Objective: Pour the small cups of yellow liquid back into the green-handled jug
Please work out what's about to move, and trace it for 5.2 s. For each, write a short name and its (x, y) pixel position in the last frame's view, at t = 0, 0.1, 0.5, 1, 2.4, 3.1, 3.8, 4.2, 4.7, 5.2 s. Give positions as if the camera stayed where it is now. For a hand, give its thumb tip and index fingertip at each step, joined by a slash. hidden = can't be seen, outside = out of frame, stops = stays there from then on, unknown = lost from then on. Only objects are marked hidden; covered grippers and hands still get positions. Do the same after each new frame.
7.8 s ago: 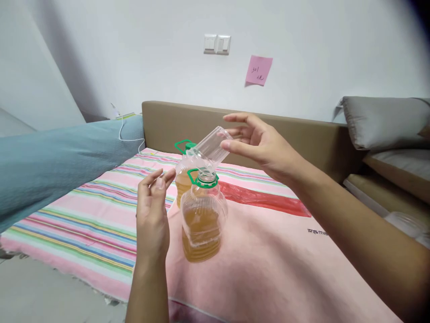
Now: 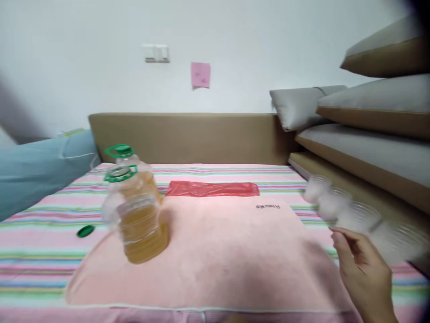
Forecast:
open green-handled plastic jug: (136, 218) (136, 218) (136, 218) (136, 218) (96, 225) (102, 231) (103, 224) (100, 222) (105, 221) (105, 217)
right hand: (332, 234)/(330, 231) (296, 233)/(295, 230) (233, 253)/(233, 255) (242, 248)/(243, 250) unknown

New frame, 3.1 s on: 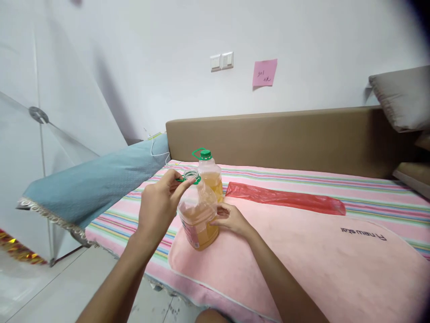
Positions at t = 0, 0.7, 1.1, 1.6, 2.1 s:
open green-handled plastic jug: (198, 214) (200, 209) (198, 207) (199, 206) (199, 203)
left hand: (193, 180)/(182, 185) (194, 186)/(183, 183) (195, 187)/(184, 181) (196, 189)/(187, 178) (191, 182)/(162, 171)

